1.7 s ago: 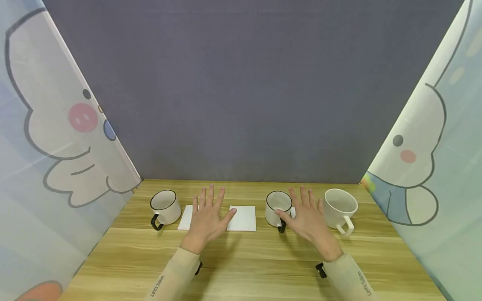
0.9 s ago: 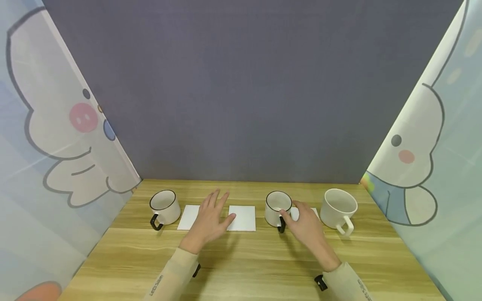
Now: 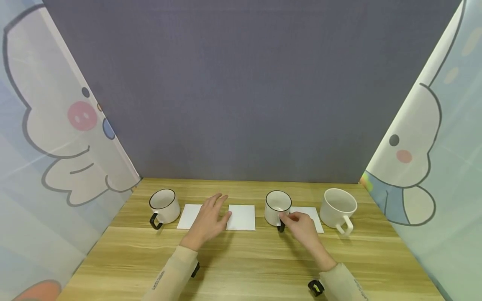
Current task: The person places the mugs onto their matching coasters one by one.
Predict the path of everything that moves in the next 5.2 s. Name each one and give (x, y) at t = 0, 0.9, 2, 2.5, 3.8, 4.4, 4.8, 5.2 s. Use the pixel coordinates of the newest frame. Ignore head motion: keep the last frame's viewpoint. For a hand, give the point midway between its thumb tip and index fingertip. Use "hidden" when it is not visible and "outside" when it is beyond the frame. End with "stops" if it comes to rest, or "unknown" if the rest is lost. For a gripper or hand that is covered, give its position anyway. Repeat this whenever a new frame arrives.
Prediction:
left hand: (227, 207) (230, 212) (229, 219) (229, 225) stops
right hand: (283, 221) (280, 222) (278, 226) (278, 225) (277, 224) (274, 224) (271, 224) (270, 222)

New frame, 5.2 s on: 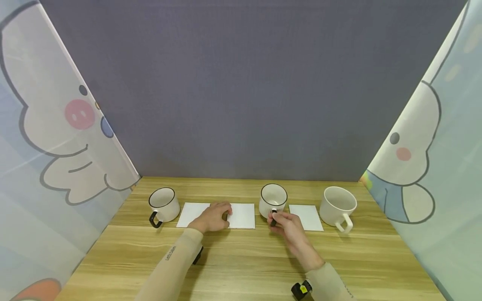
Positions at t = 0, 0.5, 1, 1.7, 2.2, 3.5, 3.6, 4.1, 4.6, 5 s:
white mug with black rim and handle: (273, 201) (269, 199) (264, 197) (258, 197) (255, 198) (248, 199) (247, 199) (246, 200) (244, 201) (243, 202)
right hand: (270, 220) (266, 217) (261, 215) (255, 214) (251, 214) (242, 213) (242, 213) (241, 213) (239, 215) (236, 217)

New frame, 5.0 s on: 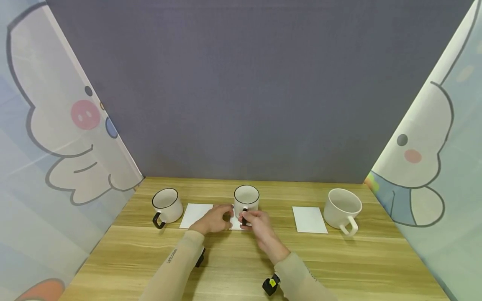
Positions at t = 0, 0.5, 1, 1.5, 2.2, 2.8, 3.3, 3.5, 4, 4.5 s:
right hand: (239, 218) (238, 221) (237, 221) (238, 222) (256, 220) (282, 216) (297, 210) (305, 210) (322, 209) (342, 205)

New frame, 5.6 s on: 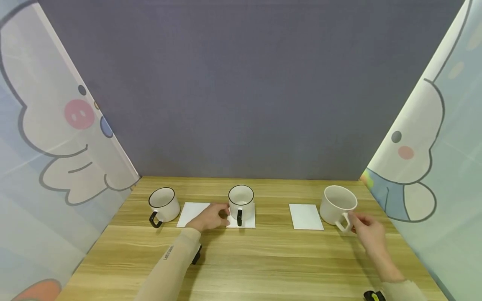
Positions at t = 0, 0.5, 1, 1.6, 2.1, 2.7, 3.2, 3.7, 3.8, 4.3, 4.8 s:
left hand: (227, 224) (227, 224) (227, 224) (224, 220) (221, 206) (229, 195) (238, 192) (247, 191) (248, 190) (258, 185) (272, 188)
right hand: (356, 219) (348, 223) stops

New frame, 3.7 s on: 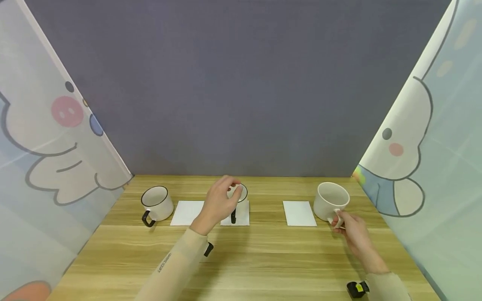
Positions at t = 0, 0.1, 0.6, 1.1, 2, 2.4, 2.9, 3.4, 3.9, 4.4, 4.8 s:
left hand: (240, 188) (241, 188) (252, 183) (265, 185) (283, 187) (291, 188) (292, 194) (289, 205) (289, 220) stops

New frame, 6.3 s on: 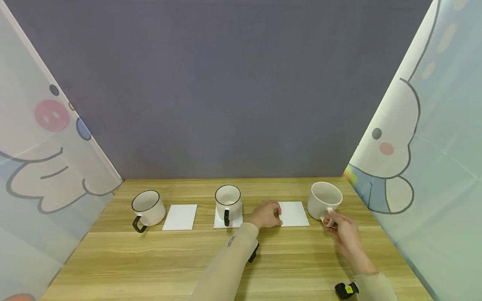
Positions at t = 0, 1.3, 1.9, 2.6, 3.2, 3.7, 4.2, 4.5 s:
large all-white mug: (325, 201) (320, 196) (315, 196) (309, 196) (302, 194) (299, 196) (296, 198) (297, 200)
right hand: (332, 218) (327, 211) (321, 211) (315, 211) (307, 208) (304, 210) stops

